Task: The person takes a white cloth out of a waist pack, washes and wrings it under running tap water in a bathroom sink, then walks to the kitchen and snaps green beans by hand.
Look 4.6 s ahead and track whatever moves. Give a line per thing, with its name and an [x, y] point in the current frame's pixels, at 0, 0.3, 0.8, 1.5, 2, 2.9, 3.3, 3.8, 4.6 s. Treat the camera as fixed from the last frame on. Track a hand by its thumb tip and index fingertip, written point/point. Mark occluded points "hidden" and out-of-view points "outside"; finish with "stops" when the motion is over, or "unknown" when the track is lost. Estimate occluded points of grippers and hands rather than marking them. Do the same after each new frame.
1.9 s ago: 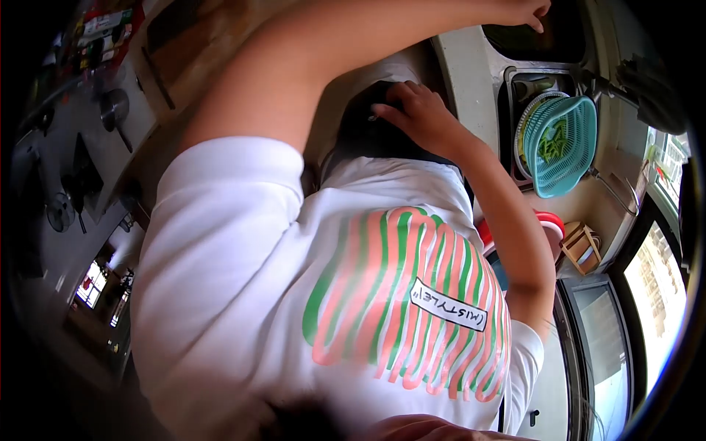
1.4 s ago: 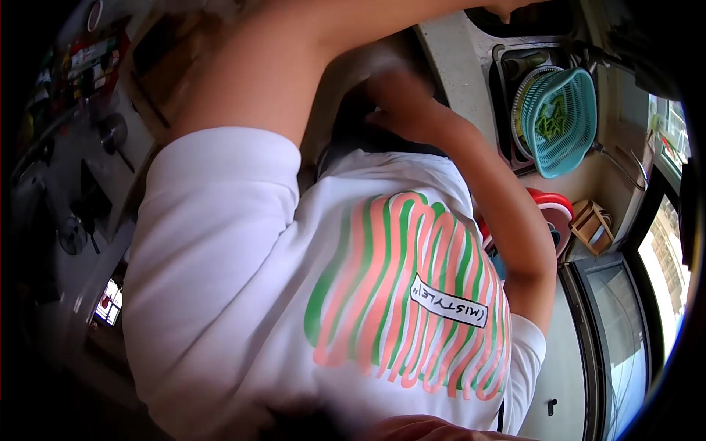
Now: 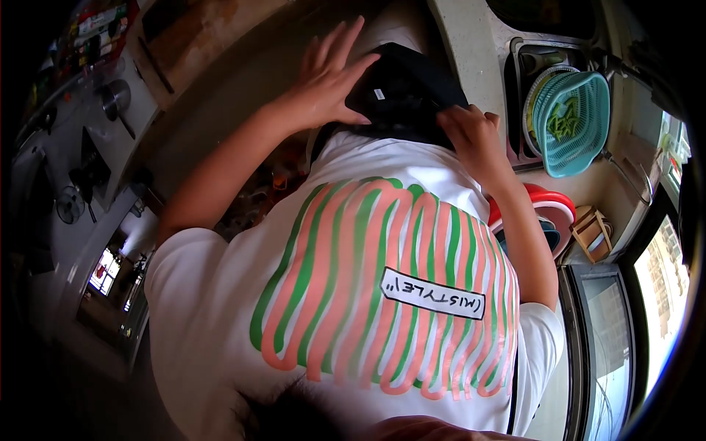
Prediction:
left hand: [363, 113]/[377, 58] [374, 118]/[393, 60] [392, 107]/[395, 74] [367, 107]/[370, 74] [369, 108]/[374, 77] [377, 107]/[379, 67] [365, 78]/[367, 61] [349, 56]/[355, 43] [293, 99]/[291, 112]
right hand: [446, 127]/[444, 125] [451, 113]/[455, 79] [452, 91]/[449, 77] [428, 99]/[435, 71] [429, 98]/[435, 67] [476, 102]/[469, 91] [478, 107]/[481, 107] [459, 52]/[464, 35] [429, 84]/[428, 70]

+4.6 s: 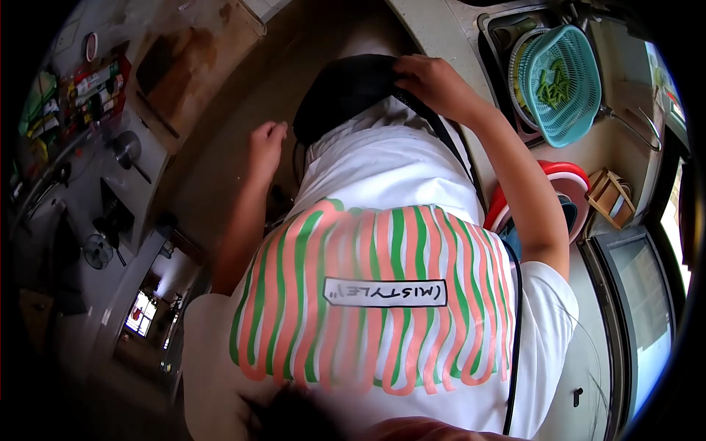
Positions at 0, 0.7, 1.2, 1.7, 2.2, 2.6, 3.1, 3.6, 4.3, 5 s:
left hand: [285, 125]/[286, 137] [359, 140]/[359, 130] [356, 105]/[351, 85] [351, 82]/[348, 72] [381, 70]/[385, 68] [394, 104]/[391, 97] [395, 110]/[386, 112] [394, 96]/[375, 92] [403, 67]/[407, 42] outside
right hand: [400, 83]/[397, 70] [432, 142]/[433, 139] [449, 112]/[450, 101] [435, 97]/[433, 90] [446, 129]/[434, 117] [461, 148]/[455, 139] [463, 119]/[460, 115] [446, 138]/[447, 127] [469, 53]/[455, 57] [578, 0]/[583, 5]

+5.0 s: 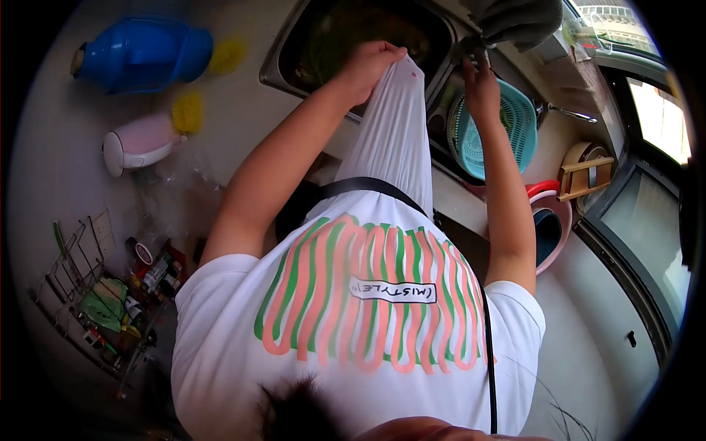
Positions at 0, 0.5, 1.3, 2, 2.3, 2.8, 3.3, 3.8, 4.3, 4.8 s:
curved steel faucet: [518, 6] [518, 6] outside [492, 21] [486, 16] stops
left hand: [403, 52]/[405, 58] [401, 26]/[400, 33] [389, 28]/[389, 34] [414, 41]/[415, 50] [414, 38]/[414, 45] [410, 35]/[410, 40] [408, 39]/[409, 44] [398, 34]/[397, 39] stops
right hand: [467, 63]/[474, 56] [464, 63]/[470, 61] outside [464, 36]/[454, 18] [471, 58]/[479, 65] [474, 54]/[481, 50] [460, 62]/[466, 56] [399, 52]/[402, 60] [398, 45]/[395, 52] [463, 54]/[470, 51]

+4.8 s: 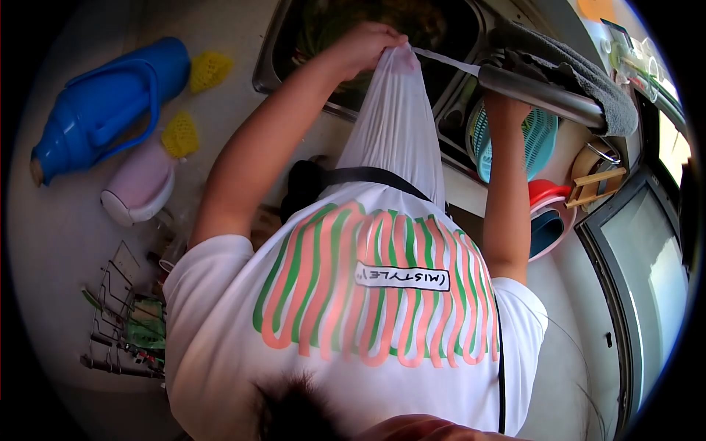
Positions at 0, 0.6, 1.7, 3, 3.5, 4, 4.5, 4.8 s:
left hand: [406, 40]/[404, 44] [419, 49]/[415, 49] [419, 57]/[411, 70] [402, 59]/[393, 78] [439, 75]/[427, 85] [423, 65]/[417, 80] [421, 68]/[414, 84] [402, 63]/[389, 85]
right hand: [486, 68]/[494, 63] [487, 81]/[491, 72] [420, 70]/[412, 83] [435, 71]/[419, 82] [440, 66]/[429, 80] [426, 66]/[417, 82] [420, 59]/[412, 67] [436, 72]/[418, 78]

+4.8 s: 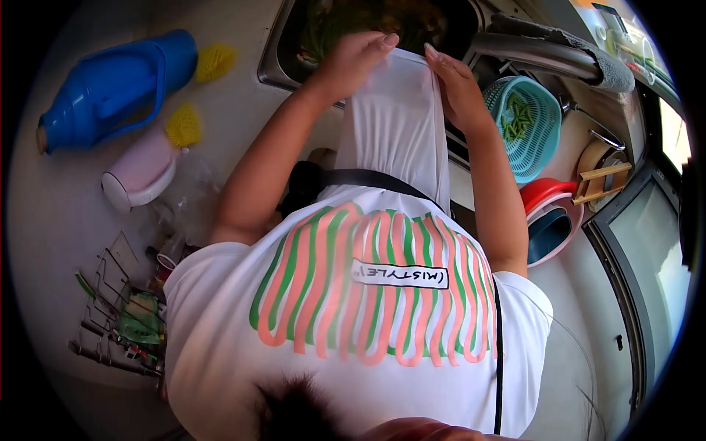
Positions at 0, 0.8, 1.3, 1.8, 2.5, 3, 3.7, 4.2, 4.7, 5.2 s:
left hand: [393, 40]/[382, 64] [429, 59]/[422, 74] [420, 50]/[413, 64] [377, 43]/[371, 63] [394, 74]/[391, 86] [397, 78]/[393, 89] [413, 85]/[411, 94] [424, 76]/[421, 87] [431, 88]/[430, 100] [455, 143]/[459, 146]
right hand: [429, 51]/[412, 58] [430, 71]/[420, 87] [420, 71]/[414, 88] [414, 37]/[412, 49] unknown

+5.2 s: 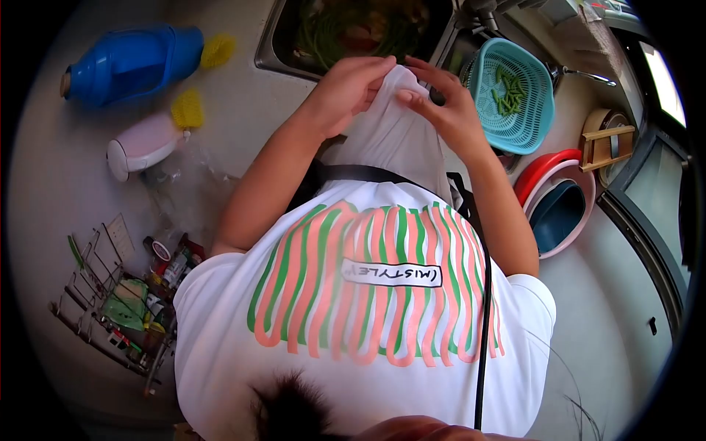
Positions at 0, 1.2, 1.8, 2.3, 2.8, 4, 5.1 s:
left hand: [393, 64]/[404, 72] [285, 334]/[287, 328] [306, 366]/[309, 363] [286, 373]/[290, 369] [284, 380]/[285, 377] [276, 393]/[277, 390] [288, 399]/[287, 398]
right hand: [403, 94]/[409, 73] [304, 326]/[309, 320] [302, 367]/[307, 361] [290, 368]/[292, 363] [285, 377]/[286, 374] [276, 391]/[277, 389] [286, 399]/[285, 397]

